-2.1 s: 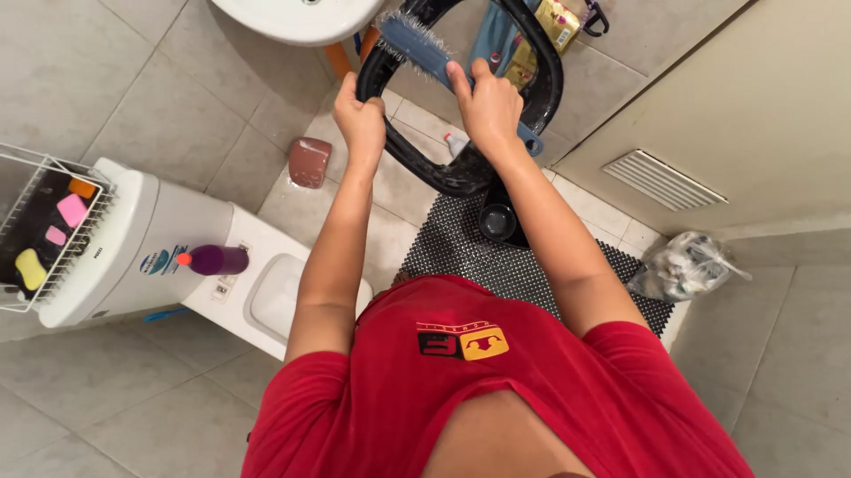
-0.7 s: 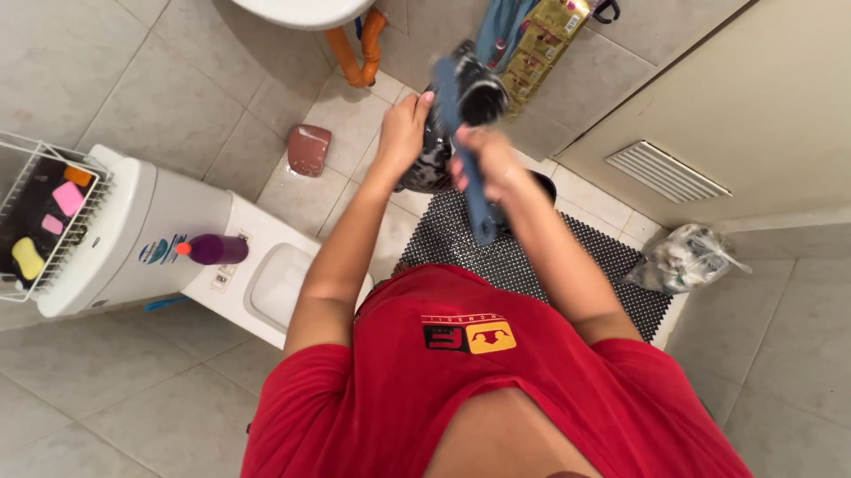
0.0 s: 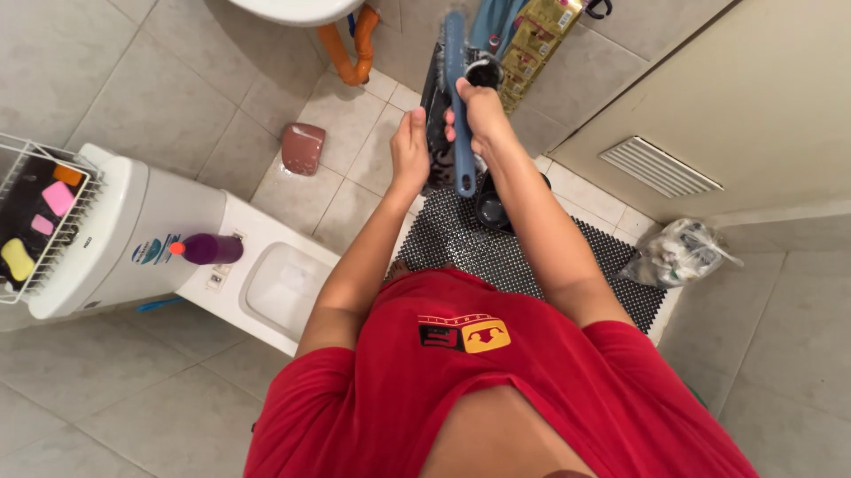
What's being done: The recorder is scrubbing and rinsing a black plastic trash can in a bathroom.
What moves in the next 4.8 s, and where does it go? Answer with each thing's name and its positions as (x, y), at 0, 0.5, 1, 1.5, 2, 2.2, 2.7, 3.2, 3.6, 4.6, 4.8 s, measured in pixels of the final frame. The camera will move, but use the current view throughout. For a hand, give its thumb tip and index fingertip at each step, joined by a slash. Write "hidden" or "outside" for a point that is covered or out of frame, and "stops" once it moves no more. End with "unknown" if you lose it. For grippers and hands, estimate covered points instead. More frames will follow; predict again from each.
black plastic trash can rim: (449, 113) (410, 92) (408, 69) (399, 47) (431, 72) (444, 107) (447, 125) (479, 174) (435, 169) (573, 273) (593, 280)
blue scrub brush: (457, 96) (489, 140) (460, 136) (451, 111) (544, 71) (530, 42) (534, 69) (550, 164) (528, 263) (523, 198) (523, 198)
left hand: (418, 110)/(426, 121) (350, 108)/(371, 102) (340, 107)/(358, 90) (338, 98)/(358, 77) (343, 101)/(362, 116) (375, 116)/(382, 133) (379, 123)/(388, 136) (423, 146)/(411, 163) (407, 159)/(399, 179) (564, 263)/(546, 266) (584, 271)/(569, 275)
right hand: (460, 84)/(452, 105) (493, 163)/(492, 173) (472, 159)/(475, 171) (472, 130)/(465, 144) (549, 50)/(535, 81) (540, 26)/(534, 64) (545, 66)/(549, 96) (564, 169)/(560, 188) (518, 276)/(524, 272) (580, 408)/(596, 406) (586, 416)/(615, 419)

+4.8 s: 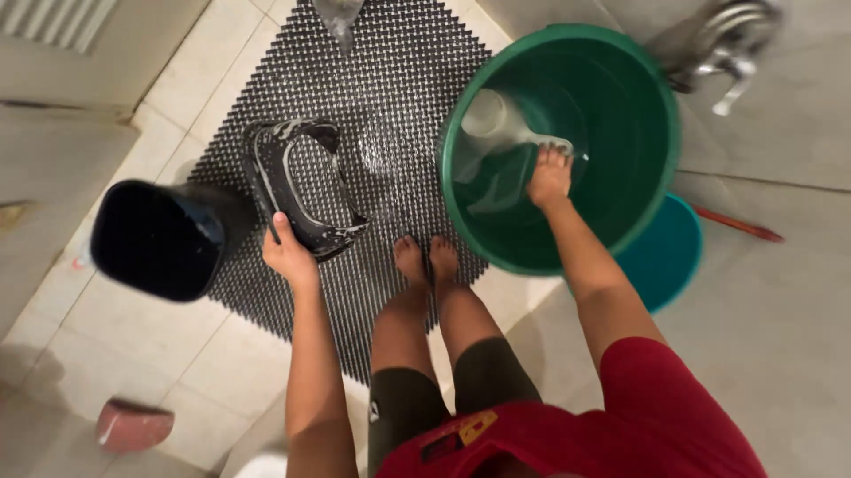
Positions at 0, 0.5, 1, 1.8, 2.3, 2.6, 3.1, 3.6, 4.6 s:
black plastic trash can rim: (303, 186) (329, 154) (340, 174) (250, 232) (125, 284) (61, 328) (15, 308) (58, 273) outside
cream plastic water dipper: (492, 117) (512, 126) (540, 152) (56, 197) outside outside outside outside outside
left hand: (277, 215)/(291, 220) (308, 171)/(321, 176) (316, 189)/(323, 199) (226, 230)/(216, 217) (27, 217)/(73, 216) outside outside outside outside
right hand: (527, 183)/(544, 142) (509, 170)/(516, 162) (529, 191)/(536, 193) (171, 302)/(195, 294) outside outside outside outside outside

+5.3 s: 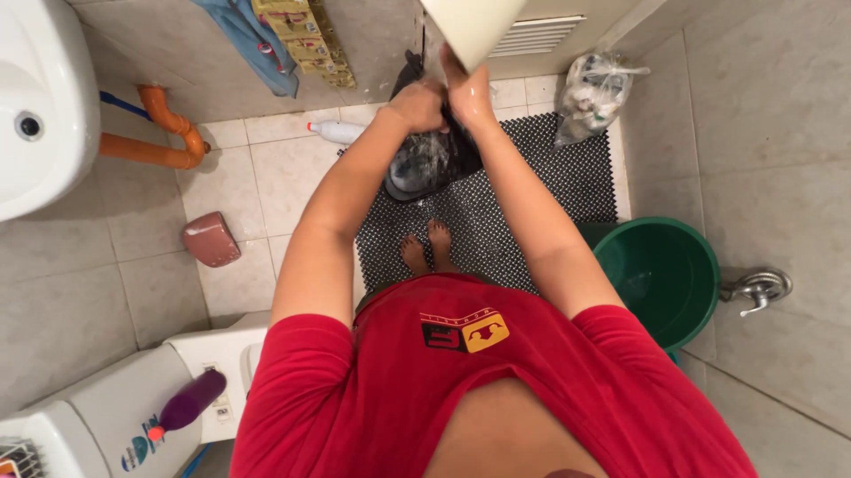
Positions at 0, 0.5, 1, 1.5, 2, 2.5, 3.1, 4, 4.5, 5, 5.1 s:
black plastic trash can rim: (439, 122) (451, 124) (519, 185) (545, 207) (547, 177) (550, 167) (499, 159) (386, 138) (435, 120) (419, 91) (401, 94)
cream plastic water dipper: (472, 24) (554, 119) (604, 164) (629, 226) (630, 292) (613, 287) (644, 244) (466, 131) (398, 45) (406, 17) (406, 17)
left hand: (445, 130)/(445, 104) (460, 149)/(466, 141) (542, 172)/(546, 139) (556, 220)/(528, 191) (535, 193)/(530, 184) (531, 187)/(527, 184) (467, 140)/(461, 141) (316, 112)/(323, 110) (359, 92)/(370, 93) (388, 79)/(391, 86) (396, 99)/(371, 66)
right hand: (440, 50)/(444, 46) (484, 177)/(500, 162) (530, 204)/(550, 191) (572, 264)/(586, 259) (599, 310)/(599, 313) (600, 309)/(597, 313) (633, 311)/(633, 316) (466, 200)/(468, 205) (365, 88)/(373, 96) (383, 53)/(380, 55) (387, 52)/(391, 44)

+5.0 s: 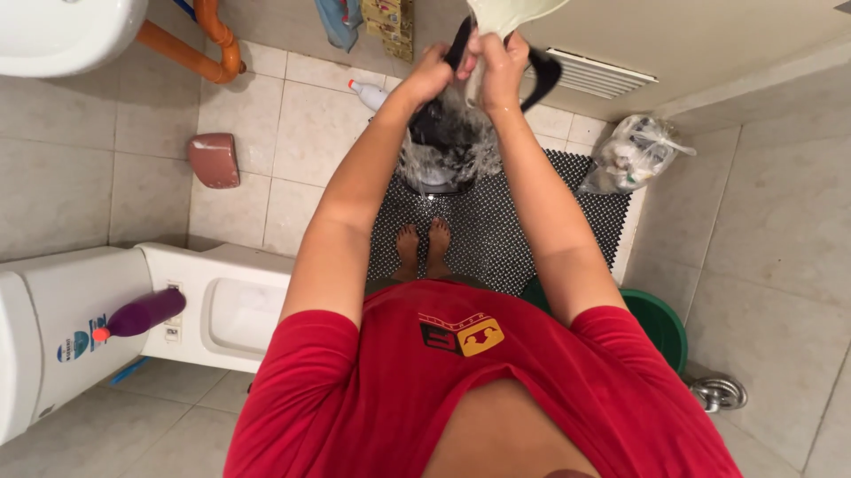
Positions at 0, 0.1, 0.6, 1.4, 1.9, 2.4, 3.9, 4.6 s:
black plastic trash can rim: (485, 82) (467, 79) (454, 116) (344, 110) (125, 16) (134, 26) stops
cream plastic water dipper: (512, 11) (511, 11) (500, 13) (536, 62) (390, 88) (317, 112) (353, 114) (579, 253)
pink trash can swing lid: (213, 159) (213, 159) (213, 159) (213, 159) (213, 159) (213, 159) (234, 175) (444, 156)
left hand: (465, 61)/(465, 68) (464, 82)/(453, 43) (468, 115)/(458, 57) (367, 152)/(353, 108) (110, 41)/outside (210, 152)/(179, 128) (242, 188)/(237, 183) (425, 169)/(423, 168)
right hand: (478, 36)/(474, 37) (481, 37)/(487, 30) (428, 30)/(426, 26) (459, 92)/(462, 85) (373, 155)/(375, 153) (325, 173)/(326, 170) (372, 145)/(377, 142) (541, 272)/(536, 274)

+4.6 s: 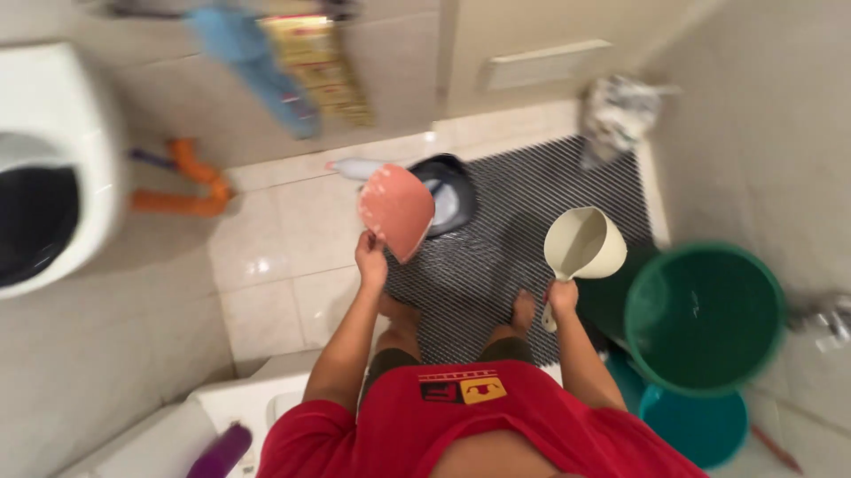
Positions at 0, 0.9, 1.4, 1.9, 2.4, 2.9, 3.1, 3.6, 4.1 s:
cream plastic water dipper: (582, 246) (633, 340) (662, 310) (739, 215) (576, 55) (508, 34) (508, 31) (492, 43) (552, 34)
pink trash can swing lid: (396, 210) (611, 171) (620, 163) (592, 169) (506, 185) (481, 164) (457, 165) (466, 160) (474, 95)
left hand: (382, 231)/(380, 231) (581, 188)/(579, 184) (587, 177)/(587, 173) (556, 165)/(556, 165) (497, 112)/(510, 118) (466, 108)/(472, 108) (454, 123)/(455, 118) (461, 73)/(471, 93) (472, 128)/(476, 120)
right hand: (552, 281)/(549, 285) (601, 341)/(599, 339) (648, 336)/(645, 341) (698, 271)/(700, 277) (535, 89)/(541, 95) (476, 59)/(479, 64) (474, 56)/(478, 62) (466, 58)/(470, 70) (516, 65)/(519, 73)

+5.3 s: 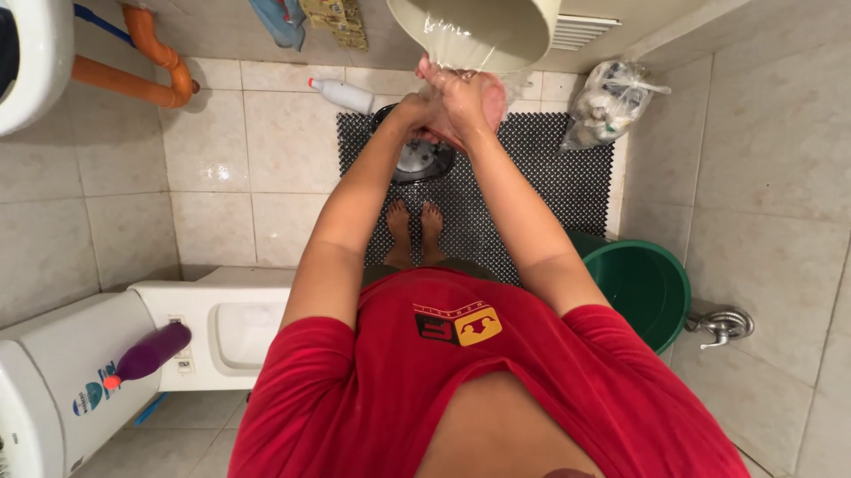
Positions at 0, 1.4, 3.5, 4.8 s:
cream plastic water dipper: (475, 27) (586, 55) (359, 57) (512, 163)
pink trash can swing lid: (472, 106) (459, 91) (6, 38) hidden
left hand: (442, 97)/(446, 113) (417, 66)/(434, 94) outside (313, 139)/(299, 119)
right hand: (425, 61)/(421, 58) (497, 104)/(508, 101) (332, 111)/(335, 113) (471, 187)/(469, 191)

